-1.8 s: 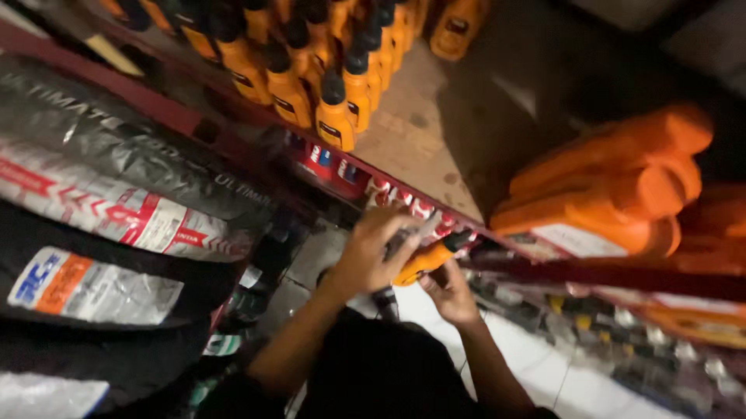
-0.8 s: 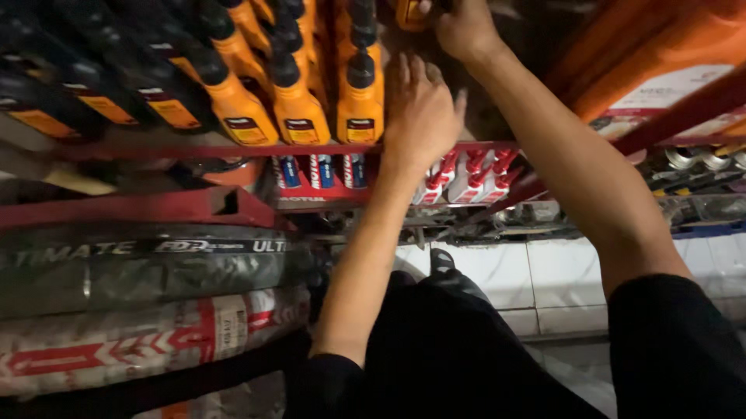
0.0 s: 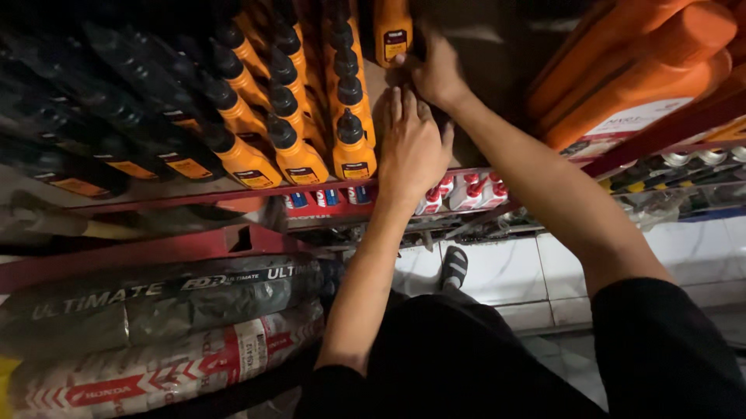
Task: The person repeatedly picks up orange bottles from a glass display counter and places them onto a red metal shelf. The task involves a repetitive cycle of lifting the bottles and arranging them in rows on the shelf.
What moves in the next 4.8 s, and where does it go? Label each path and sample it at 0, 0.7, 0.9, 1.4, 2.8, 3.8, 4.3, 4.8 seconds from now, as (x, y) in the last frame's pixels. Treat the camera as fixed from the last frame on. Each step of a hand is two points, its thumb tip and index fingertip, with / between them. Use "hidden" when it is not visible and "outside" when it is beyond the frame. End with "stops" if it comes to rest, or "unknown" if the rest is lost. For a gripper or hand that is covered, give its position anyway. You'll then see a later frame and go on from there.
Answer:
left hand: (450, 125)/(415, 96) (439, 127)/(414, 95) (439, 120)/(410, 85) (406, 234)/(385, 221) outside outside outside outside
right hand: (401, 55)/(414, 20) (404, 59)/(438, 7) (443, 140)/(443, 112) (454, 284)/(435, 275) outside outside outside outside

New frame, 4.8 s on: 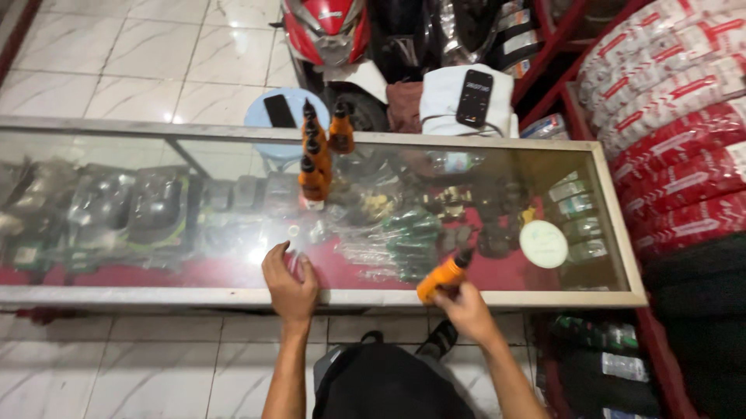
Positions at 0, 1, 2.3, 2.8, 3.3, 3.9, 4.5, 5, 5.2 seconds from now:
small orange bottle with black cap: (443, 277) (577, 317) outside outside outside outside outside stops
left hand: (303, 257)/(286, 242) (561, 339)/(559, 311) outside outside outside outside outside outside (660, 411)/(661, 408)
right hand: (436, 295)/(436, 281) (544, 334)/(540, 318) outside outside outside outside outside outside outside

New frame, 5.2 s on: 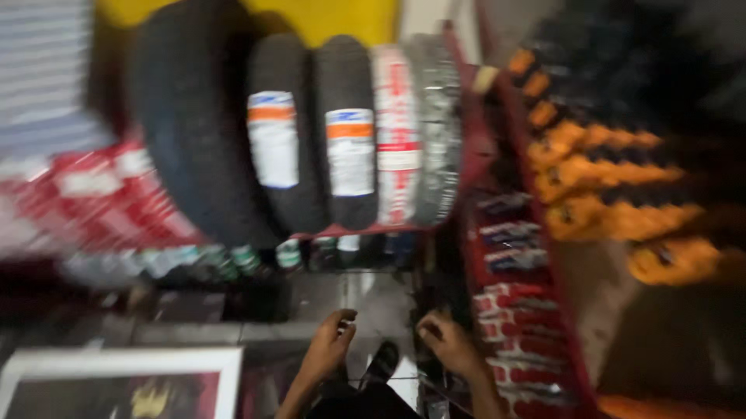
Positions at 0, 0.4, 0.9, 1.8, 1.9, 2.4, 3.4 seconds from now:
left hand: (354, 324)/(354, 311) (288, 415)/(281, 387) outside outside outside outside outside
right hand: (418, 330)/(418, 327) (328, 387)/(329, 383) outside outside outside outside outside

